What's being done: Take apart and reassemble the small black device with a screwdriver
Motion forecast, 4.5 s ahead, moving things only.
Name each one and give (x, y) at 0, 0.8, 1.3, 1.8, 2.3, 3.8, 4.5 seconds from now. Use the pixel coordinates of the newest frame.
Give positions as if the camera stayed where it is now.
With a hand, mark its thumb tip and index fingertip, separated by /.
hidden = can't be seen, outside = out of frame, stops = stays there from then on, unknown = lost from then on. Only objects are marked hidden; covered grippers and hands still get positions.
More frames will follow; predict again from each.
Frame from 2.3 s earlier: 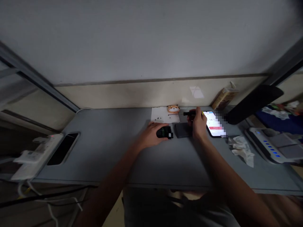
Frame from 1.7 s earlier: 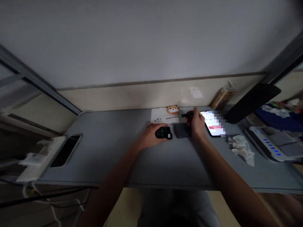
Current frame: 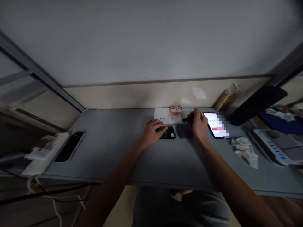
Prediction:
black and yellow screwdriver: (187, 119) (187, 118) (186, 118) (181, 123) (179, 124) (182, 117) (182, 117)
left hand: (166, 127)/(167, 128) (166, 126)/(167, 127) (168, 129)/(168, 126) (169, 138)/(171, 125) (169, 138)/(171, 126) (171, 138)/(171, 133) (170, 137)/(171, 133)
right hand: (195, 104)/(189, 116) (195, 103)/(189, 116) (194, 108)/(190, 113) (180, 116)/(181, 119) (178, 119)/(178, 121) (189, 104)/(182, 112) (188, 104)/(181, 111)

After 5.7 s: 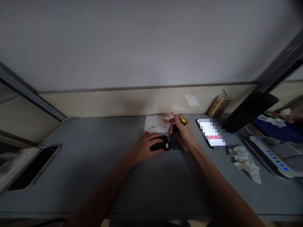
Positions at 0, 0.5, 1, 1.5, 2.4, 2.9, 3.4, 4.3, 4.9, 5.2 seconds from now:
black and yellow screwdriver: (175, 129) (174, 129) (172, 129) (174, 129) (172, 126) (178, 120) (171, 123) (169, 125) (166, 128) (165, 128)
left hand: (163, 149)/(163, 143) (162, 149)/(163, 143) (162, 148)/(163, 143) (162, 147)/(160, 145) (162, 149)/(163, 143) (157, 142)/(160, 141) (151, 133)/(151, 130) (152, 136)/(154, 132) (145, 136)/(152, 137) (146, 136)/(153, 137)
right hand: (175, 116)/(178, 122) (171, 118)/(179, 123) (176, 116)/(177, 123) (177, 117)/(177, 122) (176, 116)/(170, 120) (180, 114)/(180, 117) (176, 114)/(175, 119) (173, 115)/(171, 120) (168, 119)/(168, 122) (168, 119)/(168, 122)

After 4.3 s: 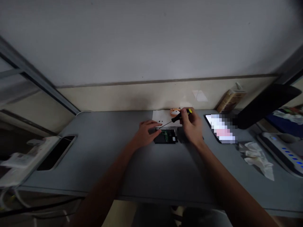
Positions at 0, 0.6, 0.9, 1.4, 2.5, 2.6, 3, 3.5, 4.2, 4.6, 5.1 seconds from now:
black and yellow screwdriver: (177, 118) (174, 121) (173, 121) (173, 122) (162, 119) (162, 119) (165, 120) stops
left hand: (159, 130)/(161, 126) (152, 129)/(159, 131) (153, 130)/(160, 131) (153, 129)/(160, 131) (155, 130)/(160, 132) stops
right hand: (182, 108)/(179, 113) (177, 112)/(175, 116) (176, 112)/(175, 116) (175, 112)/(175, 116) (159, 112)/(159, 116) (158, 111)/(157, 114) (163, 107)/(163, 110) (161, 110)/(161, 112) (162, 110)/(161, 112) (166, 107)/(166, 111) (165, 107)/(165, 111)

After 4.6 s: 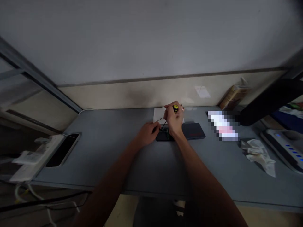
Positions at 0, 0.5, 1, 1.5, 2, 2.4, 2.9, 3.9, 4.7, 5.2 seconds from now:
black and yellow screwdriver: (168, 119) (168, 119) (166, 118) (167, 117) (169, 118) (168, 114) (171, 113) (170, 114) (187, 131) (172, 135)
dark gray device cover: (193, 131) (193, 131) (193, 131) (193, 131) (193, 131) (193, 131) (193, 131) (193, 131) (182, 132) (171, 133)
left hand: (157, 128)/(161, 130) (157, 128)/(161, 130) (157, 128)/(160, 130) (157, 128)/(161, 130) (157, 128)/(162, 129) (157, 128)/(161, 129) (157, 129)/(162, 130) (154, 131)/(162, 129) (162, 141)/(164, 123) (165, 144)/(167, 122)
right hand: (167, 105)/(167, 109) (166, 105)/(166, 109) (162, 106)/(162, 108) (163, 103)/(170, 108) (166, 101)/(172, 110) (173, 98)/(167, 103) (181, 97)/(167, 103) (175, 100)/(170, 99) (186, 140)/(180, 131) (171, 141)/(167, 134)

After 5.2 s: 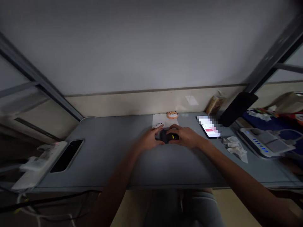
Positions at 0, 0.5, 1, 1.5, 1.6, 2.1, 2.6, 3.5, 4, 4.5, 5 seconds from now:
black and yellow screwdriver: (170, 136) (179, 119) (176, 122) (180, 122) (180, 124) (180, 125) (180, 124) (177, 120) (188, 122) stops
black device body with circuit board: (162, 136) (169, 139) (171, 135) (171, 135) (170, 135) (171, 134) (171, 134) (169, 134) (171, 134) stops
dark gray device cover: (169, 134) (171, 134) (172, 132) (171, 130) stops
left hand: (164, 144)/(164, 126) (165, 142)/(166, 131) (164, 134)/(165, 131) (161, 128)/(161, 137) (159, 127)/(162, 131) (161, 132)/(164, 130) (162, 131)/(164, 132) (158, 132)/(161, 134) (165, 131)/(168, 131) (165, 133)/(170, 131) (166, 134)/(173, 130)
right hand: (169, 141)/(165, 136) (186, 112)/(181, 119) (179, 116)/(176, 121) (185, 115)/(182, 120) (184, 115)/(182, 121) (183, 116)/(181, 122) (185, 115)/(183, 121) (182, 114)/(178, 119) (197, 109)/(191, 119) stops

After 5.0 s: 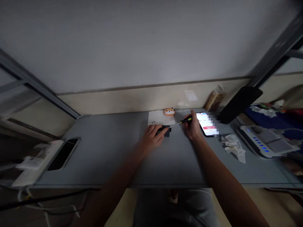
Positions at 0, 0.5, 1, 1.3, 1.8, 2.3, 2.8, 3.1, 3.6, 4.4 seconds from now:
black and yellow screwdriver: (185, 120) (183, 119) (181, 117) (181, 117) (180, 117) (167, 121) (167, 121) (173, 118) (177, 118) (182, 119)
dark gray device cover: (166, 128) (166, 128) (166, 128) (165, 128) (166, 127) (166, 128) (161, 127) (163, 139) (164, 142) (164, 130)
left hand: (160, 133)/(168, 129) (160, 133)/(168, 129) (160, 133)/(167, 129) (159, 134)/(167, 130) (159, 135)/(168, 131) (158, 135)/(169, 130) (151, 131)/(155, 127) (155, 129)/(156, 127) (156, 131)/(158, 129) (156, 126)/(156, 135)
right hand: (192, 107)/(187, 118) (192, 107)/(184, 117) (190, 108)/(182, 115) (191, 107)/(182, 115) (189, 107)/(180, 115) (168, 120)/(166, 121) (170, 118)/(167, 121) (178, 112)/(173, 117) (183, 110)/(176, 116) (188, 112)/(186, 117)

